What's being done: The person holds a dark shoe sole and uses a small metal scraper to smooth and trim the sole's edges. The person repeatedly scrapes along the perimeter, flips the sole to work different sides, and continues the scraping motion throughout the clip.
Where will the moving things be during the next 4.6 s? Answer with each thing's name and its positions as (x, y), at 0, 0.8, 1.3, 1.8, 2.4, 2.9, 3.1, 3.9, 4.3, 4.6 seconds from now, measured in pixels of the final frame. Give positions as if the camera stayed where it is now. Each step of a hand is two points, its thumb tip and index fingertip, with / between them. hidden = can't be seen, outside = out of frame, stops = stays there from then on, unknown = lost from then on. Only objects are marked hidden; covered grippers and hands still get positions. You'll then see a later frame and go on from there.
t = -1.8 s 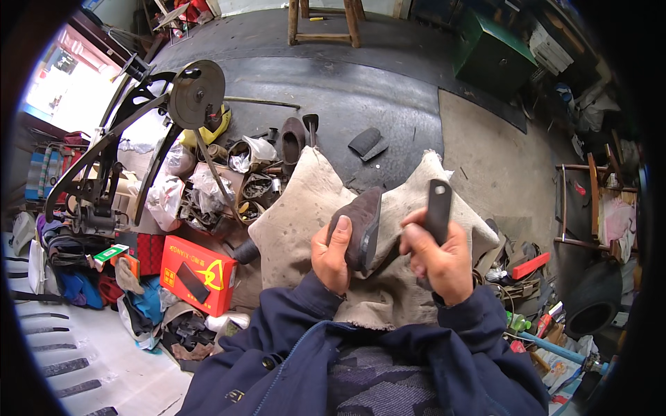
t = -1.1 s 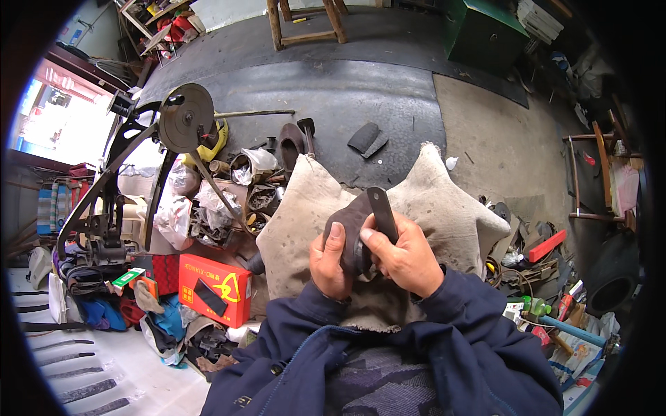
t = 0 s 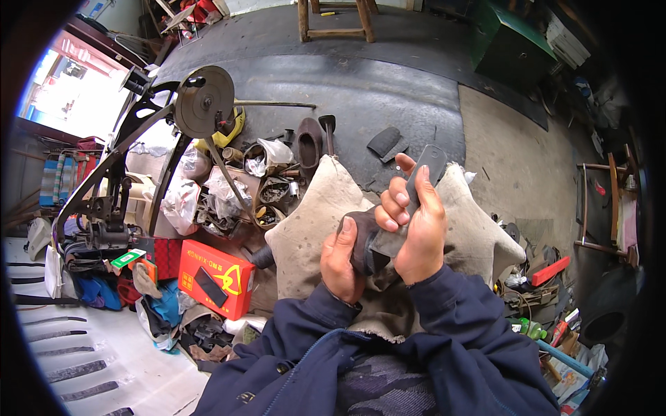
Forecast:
dark brown shoe with black sole: (364, 237) (368, 246) (367, 248) (367, 251) (375, 239) (402, 229) (418, 235) (386, 239) (388, 227) (390, 227)
flat metal scraper blade: (411, 202) (408, 200) (408, 196) (400, 193) (425, 202) (465, 233) (480, 244) (452, 194) (450, 192) (448, 191)
left hand: (341, 219)/(371, 217) (352, 217)/(376, 225) (352, 220)/(376, 222) (354, 217)/(374, 239) (354, 210)/(378, 220) (401, 228)/(413, 204) (432, 258)/(431, 226) (378, 232)/(395, 223) (383, 226)/(400, 220) (378, 224)/(398, 216)
right hand: (430, 165)/(398, 160) (421, 168)/(394, 166) (411, 171)/(383, 173) (397, 184)/(373, 190) (434, 170)/(409, 171) (423, 258)/(434, 219) (443, 264)/(453, 230) (473, 155)/(450, 140) unknown

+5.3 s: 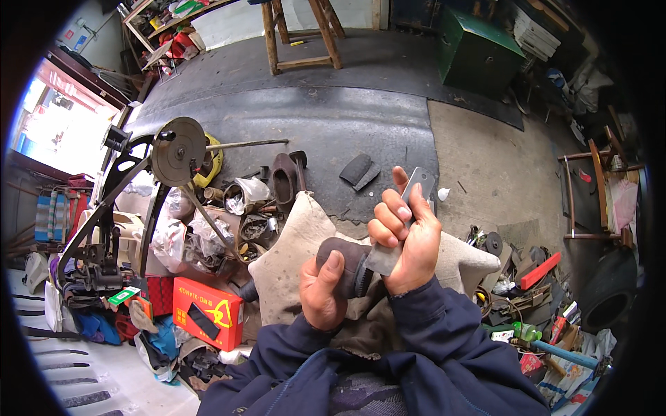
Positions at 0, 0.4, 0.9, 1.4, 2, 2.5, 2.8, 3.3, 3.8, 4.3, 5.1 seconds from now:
dark brown shoe with black sole: (350, 265) (354, 266) (363, 269) (368, 271) (372, 270) (378, 268) (381, 267) (382, 265) (383, 265) (385, 264) (391, 267)
flat metal scraper blade: (403, 220) (405, 222) (410, 223) (416, 225) (423, 228) (427, 228) (431, 227) (433, 224) (433, 223) (432, 227) (438, 229)
left hand: (328, 254)/(353, 252) (338, 252)/(361, 255) (342, 252)/(369, 257) (352, 254)/(373, 262) (359, 252)/(378, 265) (363, 247)/(380, 262) (366, 245)/(385, 264) (367, 245)/(389, 259) (370, 246)/(389, 258) (373, 247)/(391, 258) (383, 249)/(397, 264)
right hand: (421, 184)/(398, 170) (424, 185)/(400, 171) (428, 184)/(407, 171) (432, 186)/(412, 174) (437, 190)/(421, 180) (440, 190)/(428, 182) (454, 179)/(442, 188) (454, 178)/(442, 187) (454, 178)/(440, 182) (451, 182)/(438, 188) (461, 182)/(447, 200)

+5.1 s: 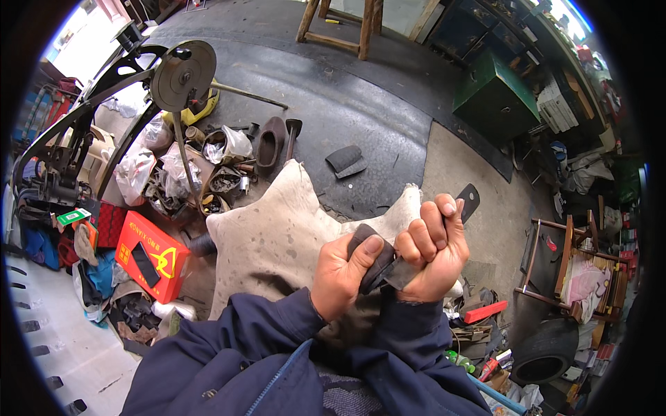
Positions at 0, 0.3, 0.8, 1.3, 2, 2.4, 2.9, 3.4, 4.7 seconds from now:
flat metal scraper blade: (433, 237) (436, 237) (442, 233) (446, 235) (445, 235) (447, 233) (446, 232) (443, 237) (462, 229)
left hand: (376, 239)/(381, 259) (379, 241)/(380, 262) (384, 242)/(383, 264) (385, 241)/(383, 262) (393, 226)/(396, 249) (392, 227)/(393, 251) (391, 225)/(393, 250) (388, 227)/(394, 247) (399, 231)/(399, 253)
right hand: (466, 202)/(452, 212) (470, 202)/(454, 215) (467, 204)/(448, 224) (467, 212)/(442, 235) (484, 203)/(466, 220) (484, 201)/(468, 219) (481, 202)/(467, 219) (481, 204)/(472, 215) (488, 204)/(466, 227)

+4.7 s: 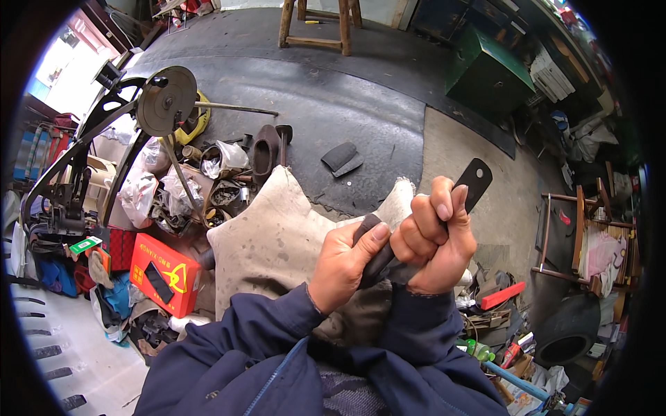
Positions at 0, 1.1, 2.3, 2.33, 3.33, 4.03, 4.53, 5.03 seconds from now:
dark brown shoe with black sole: (377, 258) (342, 243) (328, 291) (328, 290) (339, 284) (346, 289) (353, 289) (358, 290)
flat metal scraper blade: (445, 216) (409, 238) (404, 235) (403, 235) (402, 232) (408, 240) (413, 245) (419, 242)
left hand: (382, 225)/(386, 248) (320, 199)/(353, 207) (310, 263)/(336, 259) (308, 261)/(335, 258) (325, 247)/(352, 259) (334, 256)/(360, 274) (346, 256)/(368, 274) (353, 254)/(371, 274)
right hand: (472, 185)/(449, 213) (366, 259)/(371, 205) (446, 198)/(421, 186) (444, 197)/(419, 185) (434, 195)/(413, 186) (433, 201)/(421, 200) (438, 204)/(429, 208) (444, 203)/(433, 211)

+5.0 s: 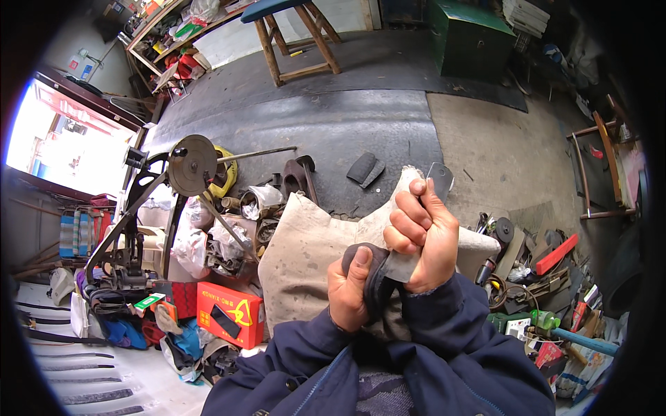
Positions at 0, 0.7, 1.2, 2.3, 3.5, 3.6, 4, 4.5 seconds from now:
right hand: (434, 179)/(422, 189) (436, 178)/(426, 186) (438, 178)/(429, 185) (444, 179)/(432, 187) stops

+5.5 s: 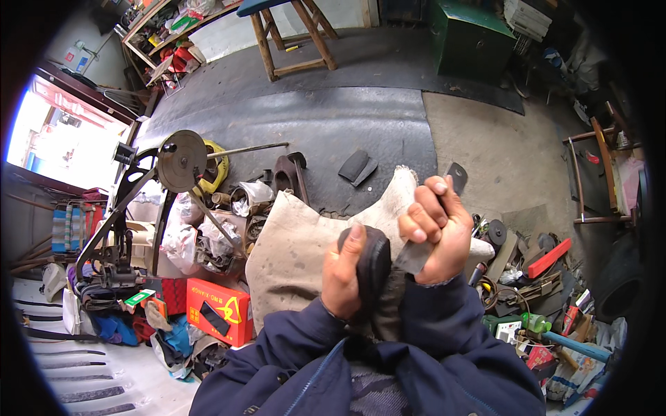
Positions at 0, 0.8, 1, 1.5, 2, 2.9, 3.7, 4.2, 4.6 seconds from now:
dark brown shoe with black sole: (373, 262) (359, 273) (356, 278) (353, 285) (349, 272) (395, 260) (416, 256) stops
flat metal scraper blade: (433, 218) (419, 248) (417, 253) (406, 267) (391, 303) (459, 208) (472, 211) (465, 210) (467, 212)
left hand: (354, 228)/(379, 242) (341, 235)/(369, 245) (338, 243)/(365, 249) (336, 251)/(361, 253) (329, 230)/(352, 234) (397, 223)/(414, 229) (416, 218)/(432, 232) (412, 219)/(429, 236) (413, 221)/(430, 237)
right hand: (453, 175)/(443, 189) (372, 263)/(381, 252) (370, 266)/(379, 257) (370, 273)/(379, 274) (363, 311)/(368, 308) (484, 174)/(463, 156) (496, 178)/(480, 161) (488, 177)/(475, 169) (487, 180)/(475, 177)

